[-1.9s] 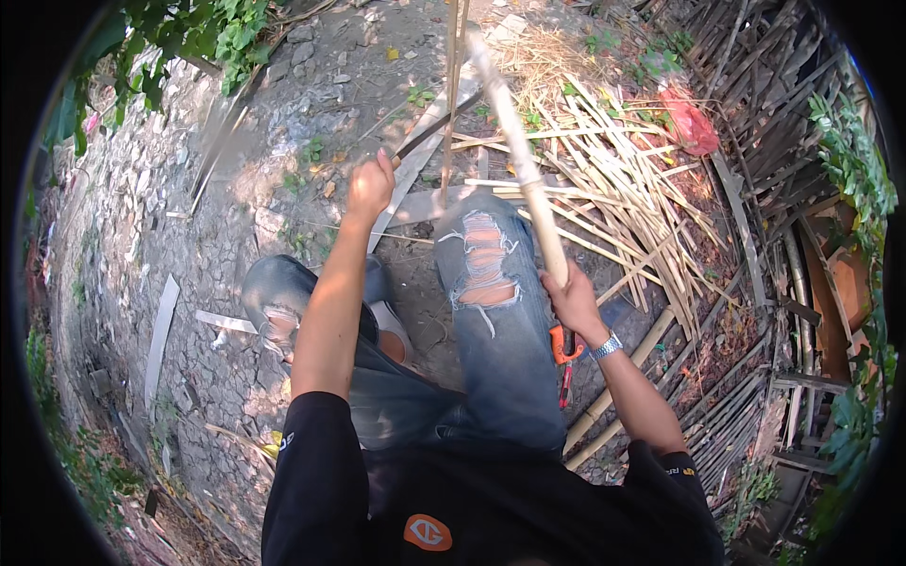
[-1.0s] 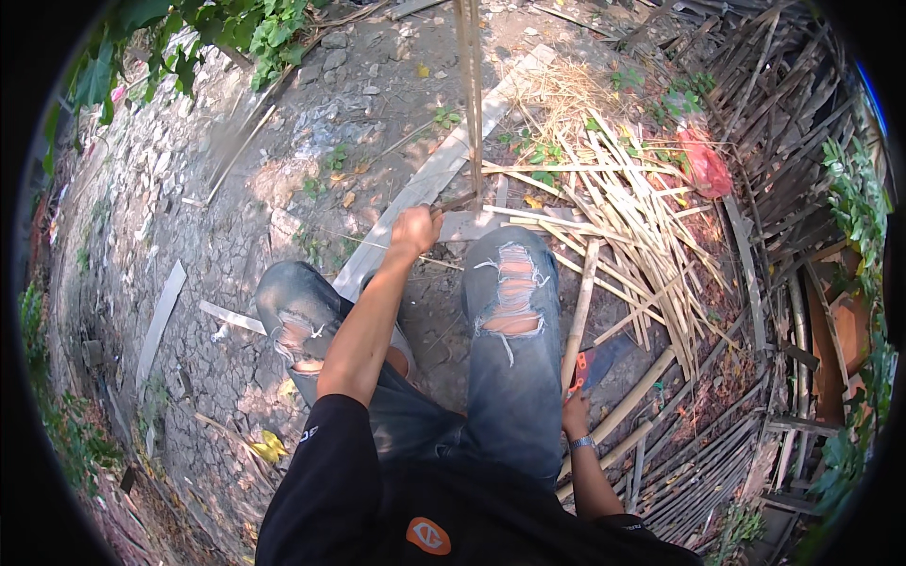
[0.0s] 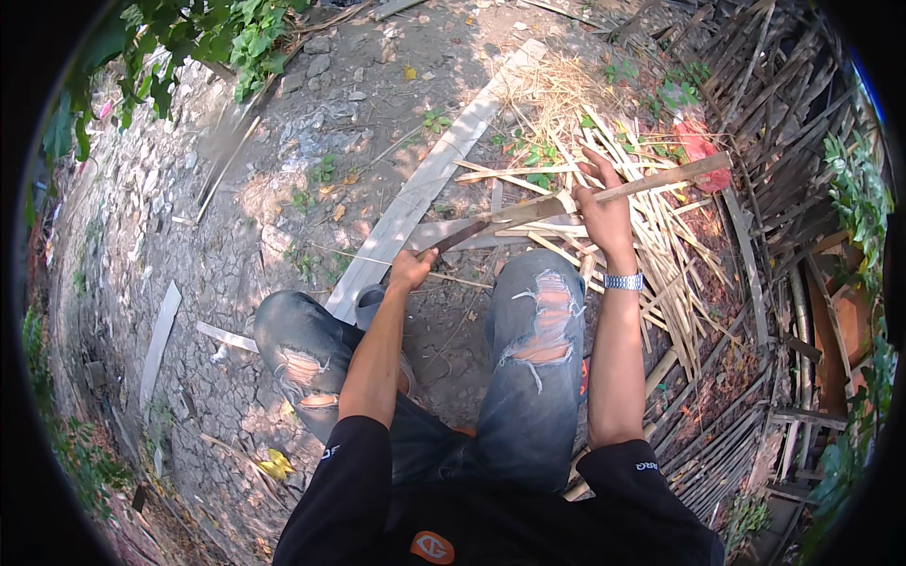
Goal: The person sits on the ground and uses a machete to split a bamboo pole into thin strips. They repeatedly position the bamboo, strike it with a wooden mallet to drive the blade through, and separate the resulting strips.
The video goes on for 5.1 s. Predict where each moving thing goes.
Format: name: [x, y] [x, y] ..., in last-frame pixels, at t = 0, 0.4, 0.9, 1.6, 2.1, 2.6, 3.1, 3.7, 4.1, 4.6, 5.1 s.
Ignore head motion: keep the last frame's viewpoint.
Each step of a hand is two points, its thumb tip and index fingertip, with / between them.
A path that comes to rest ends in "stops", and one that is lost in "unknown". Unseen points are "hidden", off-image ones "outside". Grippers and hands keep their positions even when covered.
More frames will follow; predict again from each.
machete: [460, 236] [456, 233] [449, 217] [467, 212] [483, 209] [380, 216] [440, 184] [416, 191] [419, 205] [406, 199] [407, 197]
long split bamboo slat: [602, 194] [573, 228] [441, 238] [405, 219] [680, 182] [756, 228] [709, 261] hidden hidden hidden hidden
short thin bamboo strip: [645, 327] [645, 327] [645, 327] [645, 327] [645, 327] [645, 327] [645, 327] [648, 323] [648, 222] hidden hidden
thick bamboo pole: [655, 378] [655, 378] [655, 378] [655, 378] [655, 378] [655, 378] [655, 378] [655, 378] [655, 378] [620, 417] [632, 403]
left hand: [436, 250]/[424, 267] [446, 244]/[430, 254] [463, 227]/[459, 232] [443, 216]/[445, 235] [457, 218]/[442, 214] [369, 217]/[354, 206] [396, 204]/[381, 188] [355, 228]/[343, 219] [361, 237]/[348, 222] [344, 242]/[338, 230] [346, 234]/[338, 224]
right hand: [581, 186]/[584, 152] [539, 248]/[518, 197] [477, 257]/[456, 240] [456, 234]/[451, 223] [634, 203]/[643, 193] [851, 239]/[824, 264] [736, 310]/[729, 321] [600, 334]/[592, 336] [634, 213]/[623, 212] [586, 449]/[600, 464] [569, 444]/[569, 447]

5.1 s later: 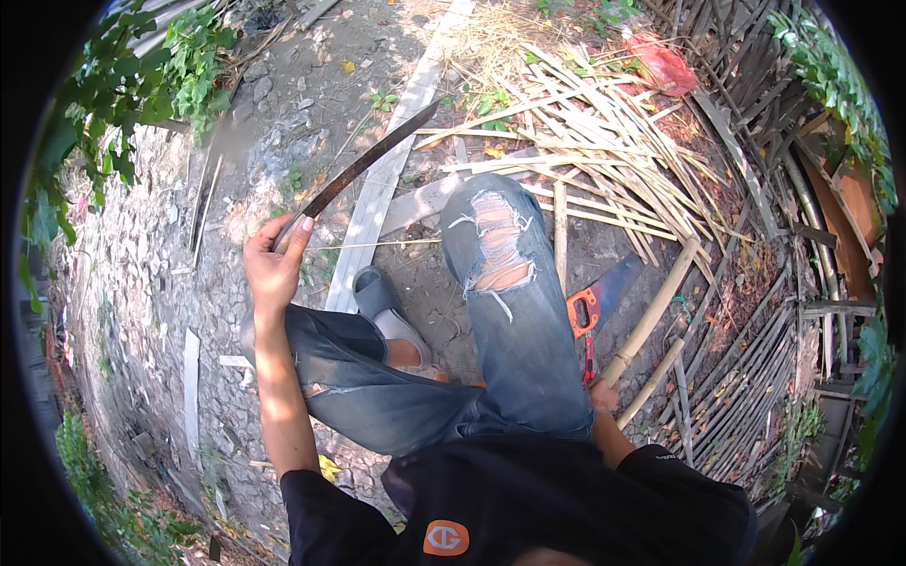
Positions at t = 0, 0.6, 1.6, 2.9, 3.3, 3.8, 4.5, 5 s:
machete: [351, 173] [321, 162] [291, 169] [261, 237] [294, 230] [353, 195] [350, 186] [352, 194]
thick bamboo pole: [648, 320] [594, 96] [408, 264] [353, 281] [354, 212] [357, 192] [363, 179] [362, 179]
left hand: [304, 223]/[298, 217] [292, 217]/[286, 214] [266, 227]/[254, 226] [265, 338]/[263, 315] [289, 333]/[282, 313] [364, 289]/[335, 277] [364, 273]/[334, 262] [369, 270]/[332, 258]
right hand: [600, 378]/[602, 381] [677, 166]/[633, 137] [370, 315]/[381, 288] [412, 191]/[436, 161] [375, 172]/[411, 142] [366, 173]/[394, 145] [361, 172]/[385, 138] [358, 172]/[384, 134]

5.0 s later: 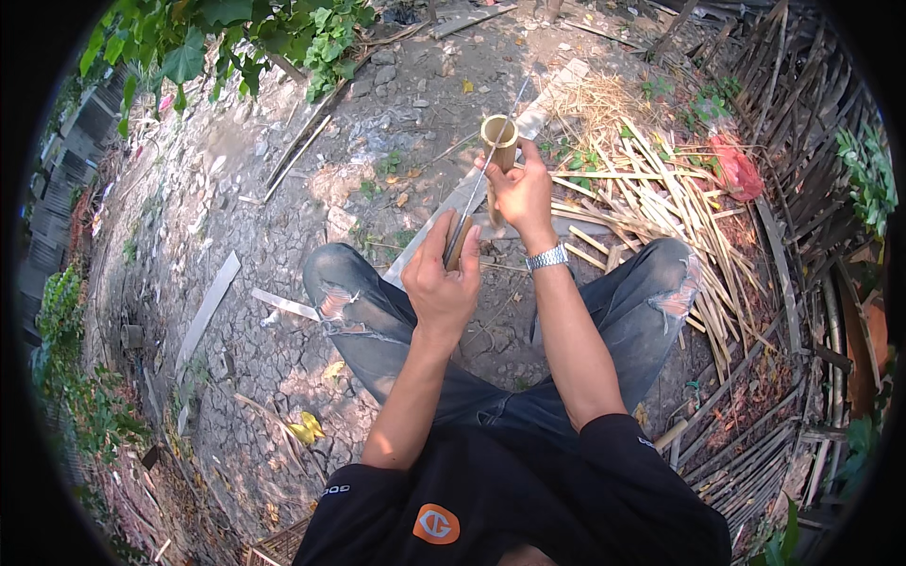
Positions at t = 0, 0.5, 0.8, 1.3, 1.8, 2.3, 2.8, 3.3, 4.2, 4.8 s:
machete: [484, 170] [482, 167] [481, 165] [483, 166] [480, 165] [456, 125] [494, 112] [478, 110] [501, 136] [482, 118]
thick bamboo pole: [500, 160] [496, 160] [499, 160] [500, 160] [497, 160] [487, 156] [514, 152] [494, 144] [510, 157] [508, 143]
right hand: [480, 163]/[507, 144] [475, 164]/[501, 148] [478, 162]/[505, 147] [479, 164]/[506, 147] [474, 163]/[501, 146] [520, 162]/[545, 140] [646, 346]/[664, 340] [588, 388]/[602, 378] [524, 167]/[530, 117] [594, 260]/[599, 244]

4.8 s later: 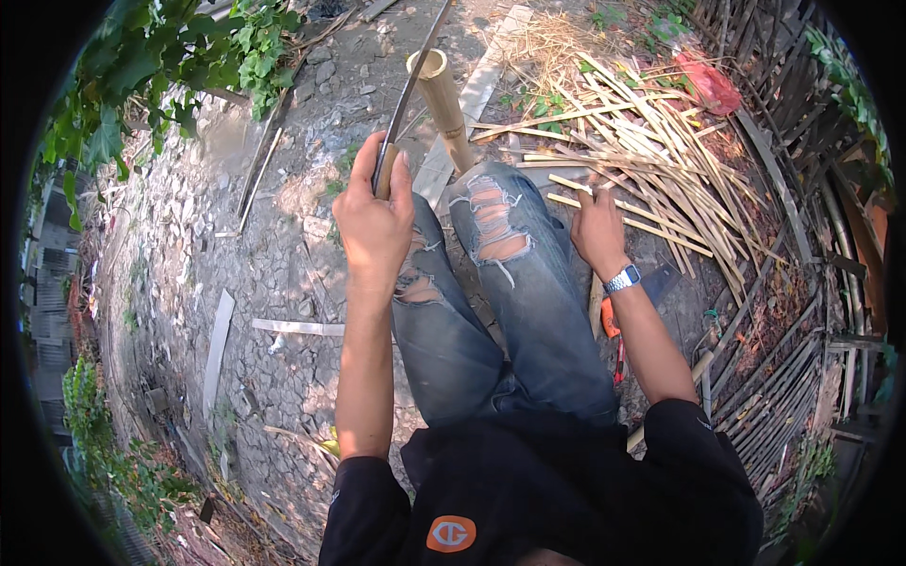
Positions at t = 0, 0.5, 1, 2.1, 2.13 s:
machete: [408, 92] [353, 105] [328, 116] [394, 113] [394, 110]
thick bamboo pole: [444, 110] [421, 123] [404, 128] [445, 124] [444, 123]
left hand: [400, 160]/[380, 138] [349, 175]/[326, 161] [327, 188]/[303, 177] [389, 185]/[367, 168] [391, 185]/[368, 167]
right hand: [578, 209]/[580, 191] [567, 295]/[564, 283] [555, 296]/[552, 269] [584, 348]/[598, 335] [587, 346]/[601, 333]

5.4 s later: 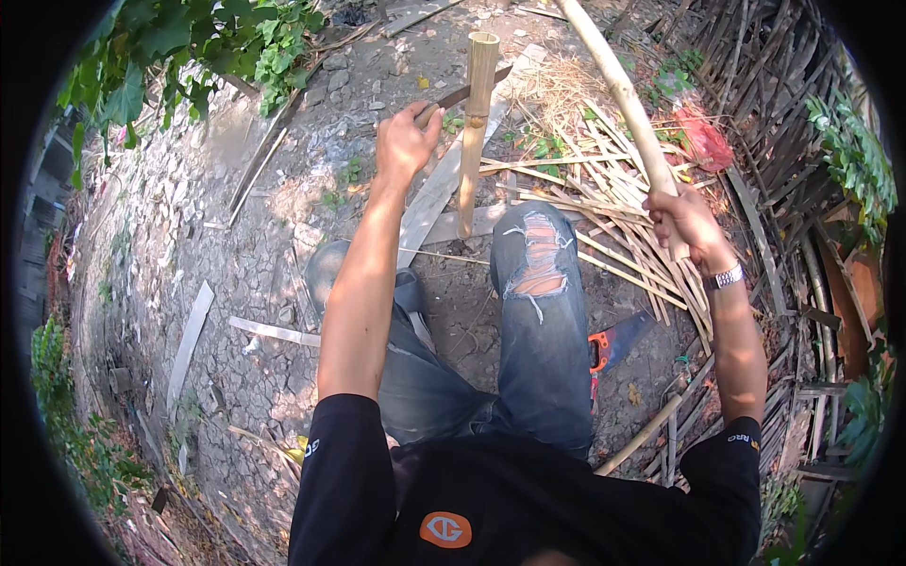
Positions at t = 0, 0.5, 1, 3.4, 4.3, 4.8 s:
machete: [457, 96] [452, 102] [443, 110] [455, 170] [463, 208] [454, 219]
wooden mallet stick: [627, 102] [746, 134] hidden [715, 51] [726, 52] [561, 122]
thick bamboo pole: [476, 127] [474, 135] [459, 144] [471, 128] [514, 123] [481, 130]
left hand: [439, 114]/[419, 108] [446, 115]/[430, 107] [443, 109]/[430, 105] [449, 196]/[441, 196] [473, 214]/[462, 212] [458, 227]/[448, 226]
right hand: [654, 182]/[650, 191] [631, 189]/[630, 192] [700, 105]/[694, 104] [683, 64]/[681, 63] [726, 26]/[727, 34] [574, 203]/[580, 206]

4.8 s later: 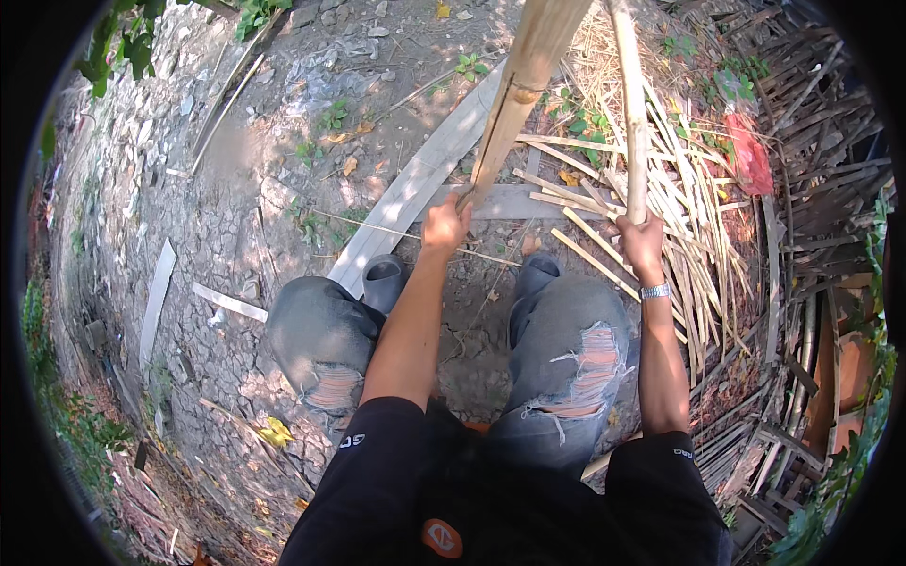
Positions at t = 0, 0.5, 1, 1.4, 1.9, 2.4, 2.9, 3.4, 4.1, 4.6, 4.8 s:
machete: [466, 198] [463, 197] [472, 197] [468, 210] [479, 203] [493, 259] stops
wooden mallet stick: [633, 113] [529, 197] [722, 253] [681, 360] stops
thick bamboo pole: [521, 88] [484, 88] [524, 91] [586, 226] [588, 172] [569, 159] [569, 176] [532, 128] [358, 128] [378, 124] [407, 132]
bamboo half-section: hidden hidden hidden hidden hidden hidden hidden [553, 150] [616, 235] [615, 288] [615, 288]
left hand: [468, 208]/[456, 202] [465, 206]/[457, 199] [474, 205]/[463, 200] [472, 224]/[459, 219] [486, 204]/[458, 188] [626, 42]/[624, 74] [607, 47]/[610, 89] outside/[567, 24] [206, 53]/[252, 40] outside/[277, 8] outside/[333, 2]
right hand: [620, 219]/[625, 222] [552, 269]/[558, 263] [630, 324]/[638, 320] [610, 285]/[701, 206] [592, 178]/[645, 143] [550, 132]/[615, 72] [543, 169]/[611, 128] [543, 153]/[612, 113] [683, 253]/[711, 235] [725, 293]/[714, 282] [791, 367]/[808, 308]

